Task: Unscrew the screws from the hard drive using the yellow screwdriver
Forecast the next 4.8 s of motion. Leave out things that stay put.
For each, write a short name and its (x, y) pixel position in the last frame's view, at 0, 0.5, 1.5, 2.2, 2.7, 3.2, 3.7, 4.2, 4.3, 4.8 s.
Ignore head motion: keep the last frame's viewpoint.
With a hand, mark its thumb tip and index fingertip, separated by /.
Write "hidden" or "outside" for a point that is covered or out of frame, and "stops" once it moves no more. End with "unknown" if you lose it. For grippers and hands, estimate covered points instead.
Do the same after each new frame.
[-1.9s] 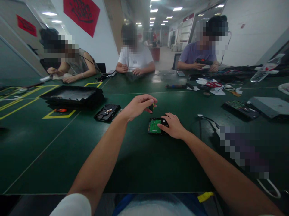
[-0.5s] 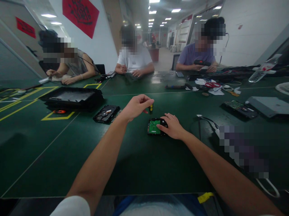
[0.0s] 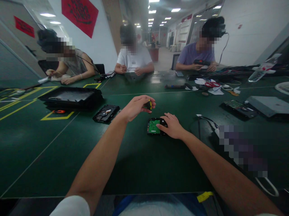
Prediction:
left hand: (152, 99)/(155, 102) (156, 102)/(157, 104) (152, 99)/(153, 100) (155, 101)/(157, 107) (155, 100)/(155, 104) (157, 101)/(158, 105) (154, 100)/(154, 104) (156, 102)/(156, 106) (155, 101)/(156, 105) (156, 99)/(152, 108)

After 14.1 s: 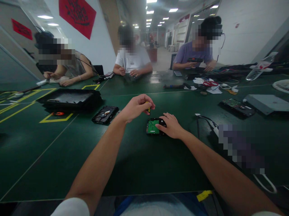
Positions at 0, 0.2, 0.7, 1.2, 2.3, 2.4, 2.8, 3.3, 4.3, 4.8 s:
left hand: (154, 104)/(153, 104) (152, 101)/(154, 104) (153, 101)/(151, 103) (155, 101)/(151, 105) (153, 99)/(153, 107) (153, 99)/(153, 107) (153, 99)/(155, 108) (154, 102)/(152, 108) (153, 100)/(153, 107) (154, 100)/(152, 110)

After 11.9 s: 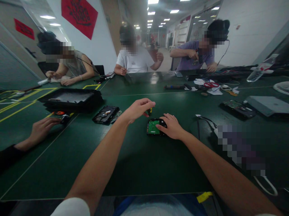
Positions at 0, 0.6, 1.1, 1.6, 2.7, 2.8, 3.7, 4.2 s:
left hand: (156, 102)/(154, 107) (149, 100)/(153, 104) (155, 104)/(158, 103) (151, 100)/(155, 107) (154, 100)/(155, 106) (152, 99)/(155, 105) (154, 104)/(156, 106) (154, 101)/(155, 104)

